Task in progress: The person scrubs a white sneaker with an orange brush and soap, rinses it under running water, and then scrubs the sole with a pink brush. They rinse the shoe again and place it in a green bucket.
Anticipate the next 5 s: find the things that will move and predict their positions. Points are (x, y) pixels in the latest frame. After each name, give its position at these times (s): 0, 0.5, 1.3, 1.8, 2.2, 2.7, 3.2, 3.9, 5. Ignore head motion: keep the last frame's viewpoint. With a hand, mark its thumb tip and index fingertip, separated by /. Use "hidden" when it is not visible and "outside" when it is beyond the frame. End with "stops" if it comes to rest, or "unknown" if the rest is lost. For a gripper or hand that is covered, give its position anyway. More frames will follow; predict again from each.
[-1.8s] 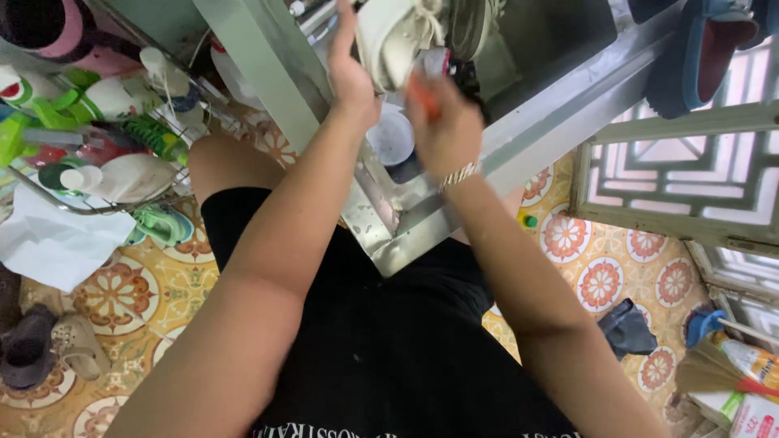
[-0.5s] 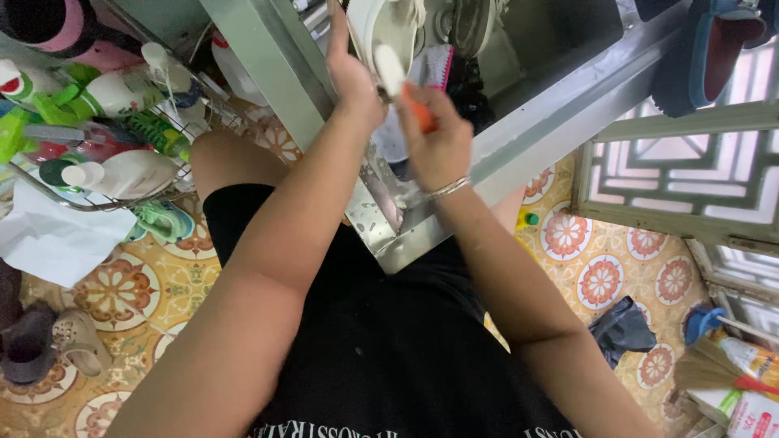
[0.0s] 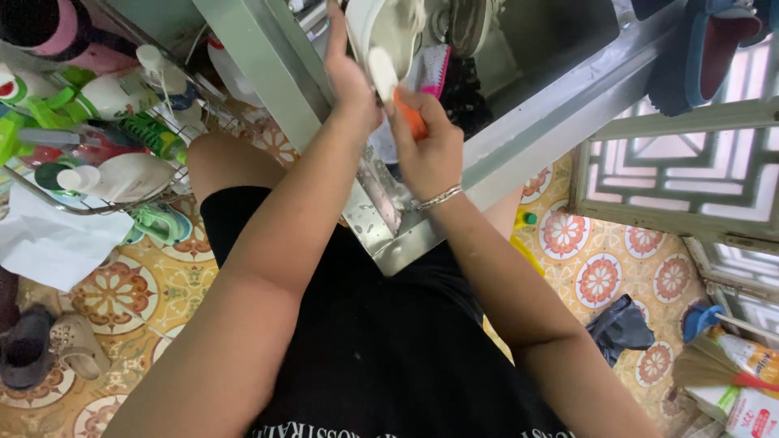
white sneaker with black stripes: (385, 27) (409, 32) (391, 24) (417, 23) (402, 20) (403, 10) (422, 10) (410, 19) (409, 114)
orange-handled white brush: (399, 102) (413, 84) (410, 97) (421, 72) (412, 83) (419, 89) (420, 78) (468, 82) (484, 73)
left hand: (334, 14)/outside (350, 13)/(388, 5) (347, 7)/outside (359, 7)/outside (351, 2)/outside (350, 11)/outside (361, 17)/(387, 4) (367, 25)/(399, 20) (418, 154)/(433, 110)
right hand: (406, 101)/(417, 88) (406, 90)/(417, 78) (410, 90)/(419, 77) (408, 83)/(418, 70) (406, 84)/(414, 70) (404, 74)/(413, 62) (404, 88)/(413, 69) (473, 85)/(467, 91) (472, 95)/(454, 100)

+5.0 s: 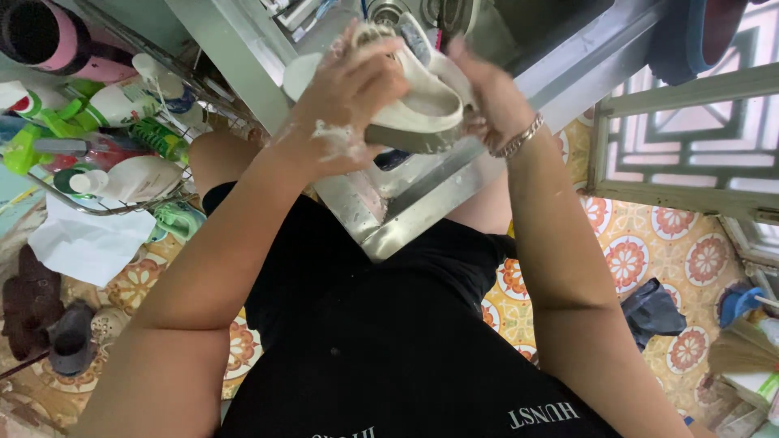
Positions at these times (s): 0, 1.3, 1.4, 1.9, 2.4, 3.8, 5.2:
white sneaker with black stripes: (387, 97) (384, 127) (381, 130) (387, 134) (388, 136) stops
orange-handled white brush: (466, 49) (497, 96) (475, 105) (496, 88) (470, 112) (489, 95) (501, 96)
left hand: (394, 138)/(401, 90) (435, 160)/(439, 110) (432, 156)/(433, 121) (432, 165)/(436, 121) (430, 173)/(437, 122) (434, 162)/(435, 125) (436, 175)/(437, 144)
right hand: (455, 73)/(439, 80) (481, 82)/(504, 96) (470, 86)/(492, 100) (481, 78)/(497, 88) (475, 93)/(492, 99) (485, 82)/(501, 93) (496, 85)/(509, 99)

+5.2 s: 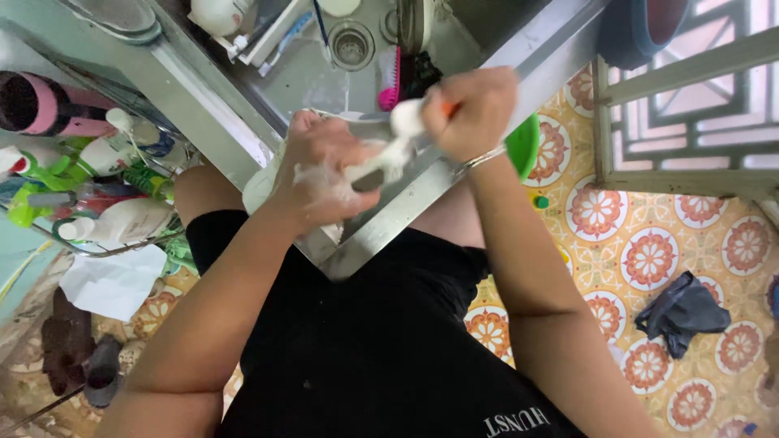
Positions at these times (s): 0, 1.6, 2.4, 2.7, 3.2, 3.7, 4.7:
white sneaker with black stripes: (331, 164) hidden (391, 157) (386, 155) (376, 150) (376, 150) (377, 157)
orange-handled white brush: (438, 112) hidden (461, 164) (460, 160) (440, 181) (435, 187) (457, 161)
left hand: (380, 196)/(375, 165) (421, 187)/(398, 146) (447, 219)/(415, 187) (445, 218)/(417, 182) (443, 214)/(410, 180) (439, 206)/(405, 194) (437, 220)/(404, 192)
right hand: (431, 103)/(448, 114) (409, 160)/(421, 155) (453, 150)/(472, 164) (452, 146)/(473, 161) (443, 156)/(463, 168) (434, 164)/(455, 174) (446, 149)/(464, 161)

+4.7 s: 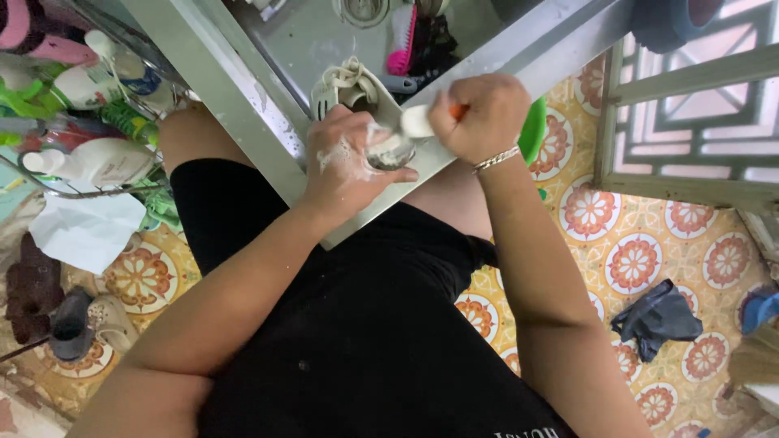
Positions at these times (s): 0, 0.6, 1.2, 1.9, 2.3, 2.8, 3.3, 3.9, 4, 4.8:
white sneaker with black stripes: (355, 100) (352, 100) (339, 127) (349, 129) (342, 100) (345, 19) (343, 58) (372, 97) (371, 105) (373, 106)
orange-handled white brush: (443, 116) (431, 122) (403, 134) (401, 123) (433, 36) (408, 3) (430, 55) (381, 118) (405, 87) (403, 105)
left hand: (416, 178)/(383, 144) (407, 182)/(373, 136) (351, 202)/(330, 162) (363, 205)/(332, 165) (346, 186)/(331, 162) (345, 127)/(327, 88) (357, 128)/(357, 80) (363, 170)/(354, 111) stops
right hand: (433, 101)/(451, 117) (429, 96)/(447, 117) (396, 108)/(420, 138) (392, 112)/(406, 133) (421, 13)/(441, 57) outside (425, 56)/(442, 36) (379, 113)/(394, 105) (389, 110)/(399, 104) (389, 125)/(401, 120)

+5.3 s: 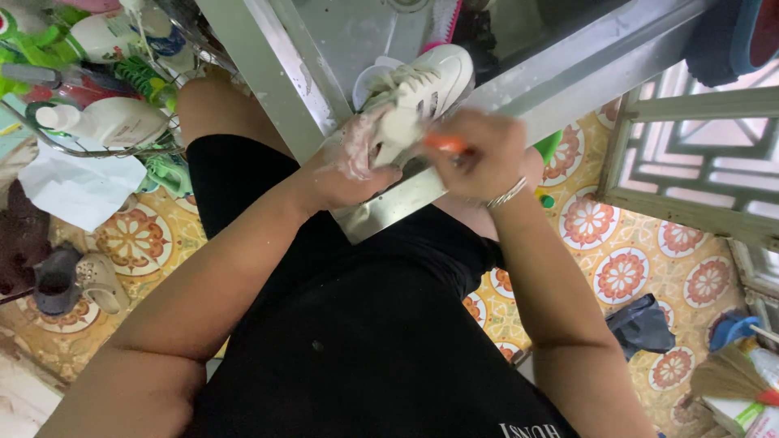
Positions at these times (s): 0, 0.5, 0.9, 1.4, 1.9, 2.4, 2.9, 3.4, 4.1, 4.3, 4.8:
white sneaker with black stripes: (416, 100) (419, 103) (414, 117) (425, 121) (417, 109) (411, 113) (380, 116) (379, 96) (383, 105) stops
orange-handled white brush: (428, 136) (413, 151) (464, 111) (529, 86) (532, 93) (526, 89) (478, 81) (419, 140) (448, 113) (418, 140) (450, 119)
left hand: (397, 173)/(399, 109) (395, 176)/(391, 118) (398, 183)/(401, 120) (363, 183)/(389, 169) (374, 166)/(369, 106) (379, 151)/(392, 122) (382, 113)/(393, 96) (342, 87)/(390, 78) (355, 100)/(400, 92) (351, 104)/(395, 96) (343, 101)/(393, 112)
right hand: (418, 147)/(426, 134) (425, 141)/(435, 135) (442, 128)/(451, 124) (521, 97)/(513, 93) (500, 101)/(500, 76) (494, 93)/(495, 73) (462, 93)/(489, 63) (414, 146)/(429, 128) (437, 124)/(447, 112) (432, 142)/(435, 121) (444, 126)/(452, 110)

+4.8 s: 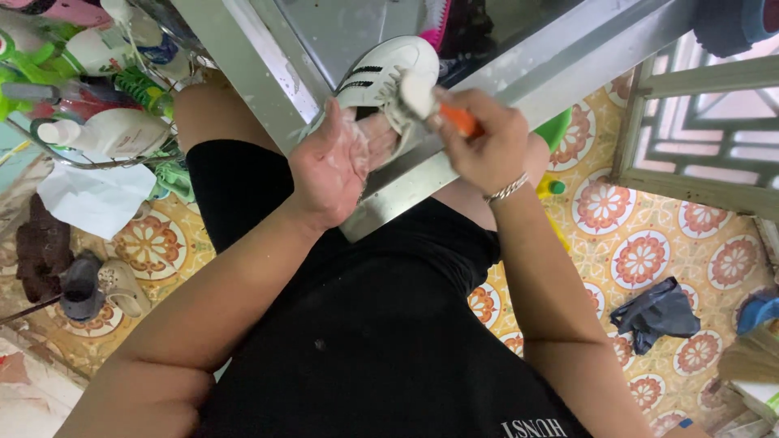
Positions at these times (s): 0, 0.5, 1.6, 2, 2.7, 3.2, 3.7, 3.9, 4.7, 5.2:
white sneaker with black stripes: (372, 95) (374, 103) (379, 93) (388, 87) outside outside (346, 4) (310, 10) (294, 57) (357, 121)
orange-handled white brush: (442, 109) (447, 98) (465, 102) (505, 44) outside stops
pink scrub brush: (436, 24) (436, 24) (436, 24) (436, 24) (436, 24) (436, 24) outside outside (385, 118) (497, 18)
left hand: (327, 99)/(382, 106) (344, 108)/(389, 96) (323, 116)/(366, 109) (334, 116)/(374, 108) outside (409, 18)/(396, 15) (289, 40)/(297, 22) (257, 37)/(272, 38) (177, 45)/(228, 27) (278, 112)/(304, 95)
right hand: (435, 118)/(443, 100) (440, 106)/(449, 91) (455, 113)/(467, 96) (503, 46)/(519, 27) outside outside (426, 5)/(439, 4) outside (371, 115)/(360, 91) (478, 50)/outside

